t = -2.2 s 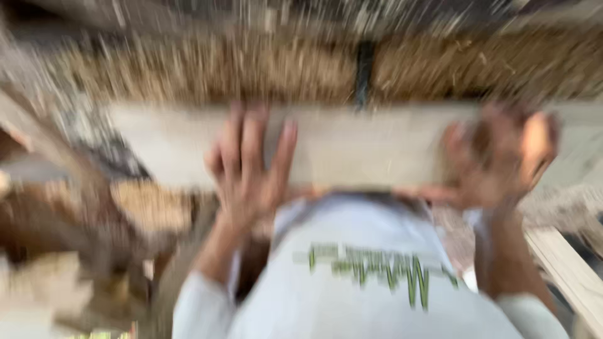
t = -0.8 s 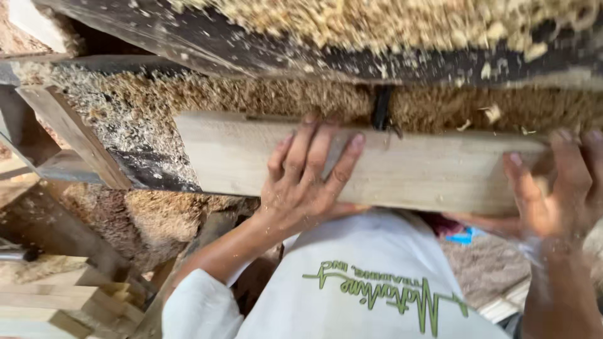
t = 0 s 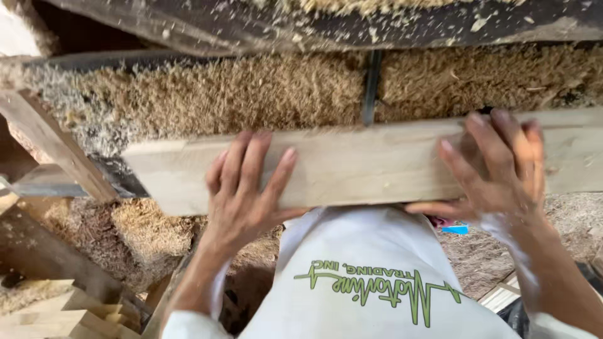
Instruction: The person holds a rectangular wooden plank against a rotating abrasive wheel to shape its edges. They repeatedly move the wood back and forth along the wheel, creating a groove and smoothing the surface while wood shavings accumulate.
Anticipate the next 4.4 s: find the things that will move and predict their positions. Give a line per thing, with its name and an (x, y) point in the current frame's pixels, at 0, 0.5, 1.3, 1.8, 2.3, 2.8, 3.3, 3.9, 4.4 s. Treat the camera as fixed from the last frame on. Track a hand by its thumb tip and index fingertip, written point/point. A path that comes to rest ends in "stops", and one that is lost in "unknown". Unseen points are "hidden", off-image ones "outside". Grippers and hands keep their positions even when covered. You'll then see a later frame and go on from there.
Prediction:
long pale wooden plank: (363, 164) (327, 162) (316, 143) (318, 138) (324, 139) (313, 148) (312, 133) (312, 123) (313, 144)
left hand: (309, 199)/(280, 138) (326, 199)/(290, 137) (314, 177)/(275, 110) (314, 178)/(274, 112) (306, 174)/(264, 100) (315, 178)/(273, 112) (309, 160)/(264, 88) (312, 170)/(267, 100) (317, 185)/(280, 119)
right hand: (419, 204)/(459, 139) (414, 199)/(457, 136) (394, 193)/(430, 125) (394, 191)/(432, 119) (400, 181)/(445, 107) (396, 184)/(435, 111) (401, 183)/(436, 114) (408, 175)/(448, 95) (400, 194)/(444, 132)

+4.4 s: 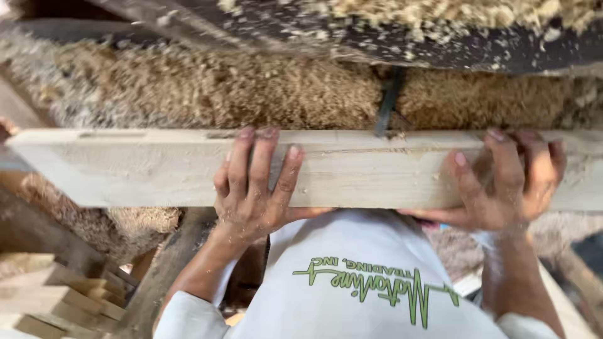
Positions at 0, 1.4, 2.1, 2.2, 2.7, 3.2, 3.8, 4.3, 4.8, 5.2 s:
long pale wooden plank: (325, 169) (330, 166) (329, 152) (327, 152) (335, 176) (335, 162) (336, 156) (340, 170) (335, 159) (339, 156)
left hand: (330, 210)/(295, 151) (338, 201)/(301, 140) (328, 191)/(293, 133) (330, 190)/(292, 131) (336, 195)/(301, 133) (334, 192)/(304, 133) (343, 196)/(294, 135) (340, 202)/(309, 146) (340, 188)/(314, 129) (351, 196)/(305, 140)
right hand: (409, 215)/(456, 161) (406, 198)/(454, 144) (419, 192)/(466, 130) (422, 192)/(467, 129) (421, 203)/(468, 151) (421, 197)/(467, 145) (429, 192)/(479, 131) (426, 202)/(477, 147) (426, 192)/(480, 137) (445, 179)/(494, 119)

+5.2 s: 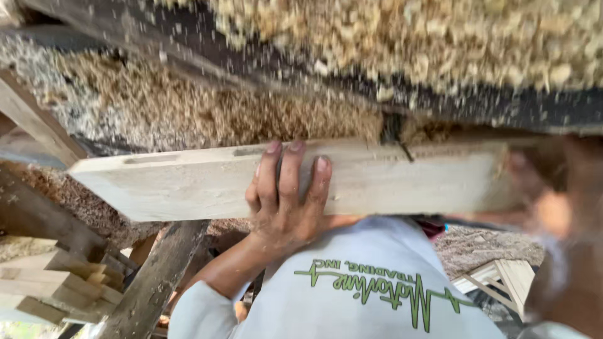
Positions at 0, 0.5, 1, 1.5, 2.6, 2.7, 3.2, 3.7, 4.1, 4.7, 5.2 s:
long pale wooden plank: (349, 178) (350, 199) (354, 187) (361, 175) (325, 181) (332, 169) (365, 199) (349, 195) (336, 180) (324, 201) (302, 178)
left hand: (357, 219)/(316, 161) (352, 236)/(328, 176) (352, 216)/(328, 157) (360, 220)/(333, 161) (327, 218)/(308, 151) (327, 222)/(313, 154) (360, 228)/(351, 163) (349, 230)/(344, 169) (322, 218)/(319, 162) (302, 235)/(299, 184) (341, 219)/(330, 165)
right hand: (453, 208)/(509, 155) (439, 233)/(485, 188) (438, 222)/(496, 175) (458, 208)/(505, 163) (403, 215)/(461, 163) (404, 218)/(469, 170) (432, 236)/(482, 189) (418, 227)/(470, 176) (399, 222)/(457, 172) (428, 256)/(490, 197) (419, 242)/(483, 188)

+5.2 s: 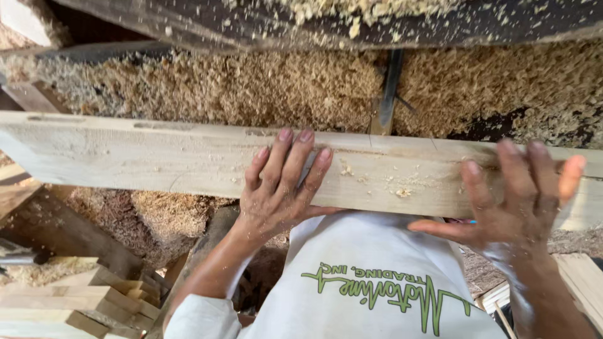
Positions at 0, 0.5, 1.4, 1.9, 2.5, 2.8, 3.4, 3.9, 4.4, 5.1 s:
long pale wooden plank: (301, 169) (290, 163) (289, 159) (289, 158) (299, 185) (293, 175) (291, 155) (291, 162) (295, 166) (298, 159)
left hand: (342, 206)/(324, 152) (308, 197)/(278, 138) (303, 189)/(270, 131) (305, 192)/(273, 133) (313, 219)/(276, 156) (318, 214)/(284, 155) (304, 189)/(268, 131) (311, 185)/(271, 126) (312, 203)/(283, 147) (305, 181)/(279, 132)
right hand: (425, 226)/(478, 163) (403, 215)/(445, 153) (413, 203)/(454, 152) (415, 199)/(456, 142) (410, 228)/(456, 166) (417, 212)/(459, 157) (416, 201)/(459, 146) (424, 200)/(461, 142) (416, 207)/(462, 157) (420, 196)/(460, 150)

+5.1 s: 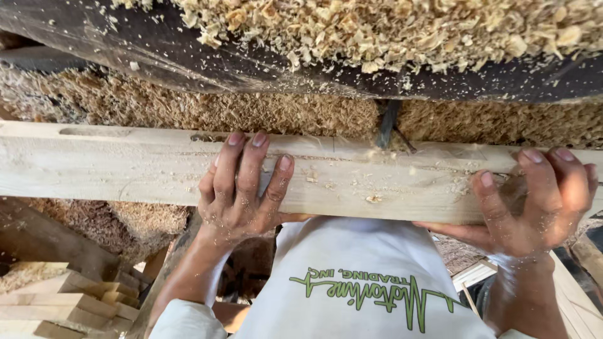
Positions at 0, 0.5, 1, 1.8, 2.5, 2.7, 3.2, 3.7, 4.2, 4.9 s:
long pale wooden plank: (301, 175) (301, 184) (308, 196) (303, 174) (305, 183) (311, 182) (308, 173) (315, 198) (318, 189) (315, 188)
left hand: (310, 202)/(284, 151) (320, 218)/(280, 158) (325, 227)/(294, 172) (323, 214)/(289, 157) (322, 222)/(296, 162) (324, 214)/(298, 156) (322, 215)/(292, 161) (327, 238)/(300, 180) (327, 224)/(305, 167) (326, 221)/(293, 157)
right hand: (428, 214)/(476, 172) (434, 229)/(492, 172) (432, 230)/(479, 187) (440, 217)/(504, 167) (431, 222)/(489, 181) (430, 221)/(489, 178) (440, 218)/(498, 168) (438, 239)/(487, 208) (435, 232)/(496, 185) (477, 217)/(520, 171)

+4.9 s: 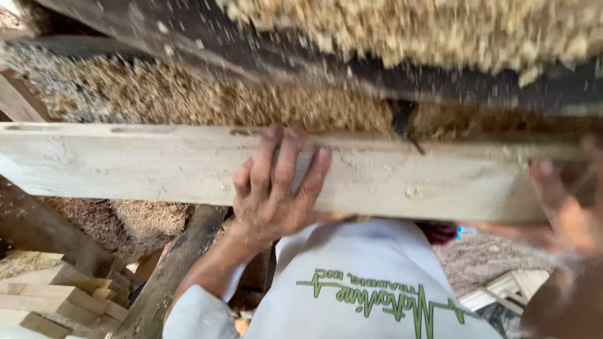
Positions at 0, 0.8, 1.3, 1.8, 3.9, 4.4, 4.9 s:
long pale wooden plank: (334, 173) (341, 182) (340, 179) (342, 169) (247, 147) (322, 182) (323, 158)
left hand: (347, 204)/(320, 136) (337, 206)/(330, 163) (340, 198)/(333, 152) (348, 204)/(331, 138) (343, 229)/(330, 154) (337, 216)/(323, 147) (332, 207)/(322, 140)
right hand: (493, 212)/(543, 164) (474, 211)/(515, 182) (473, 212)/(519, 178) unknown

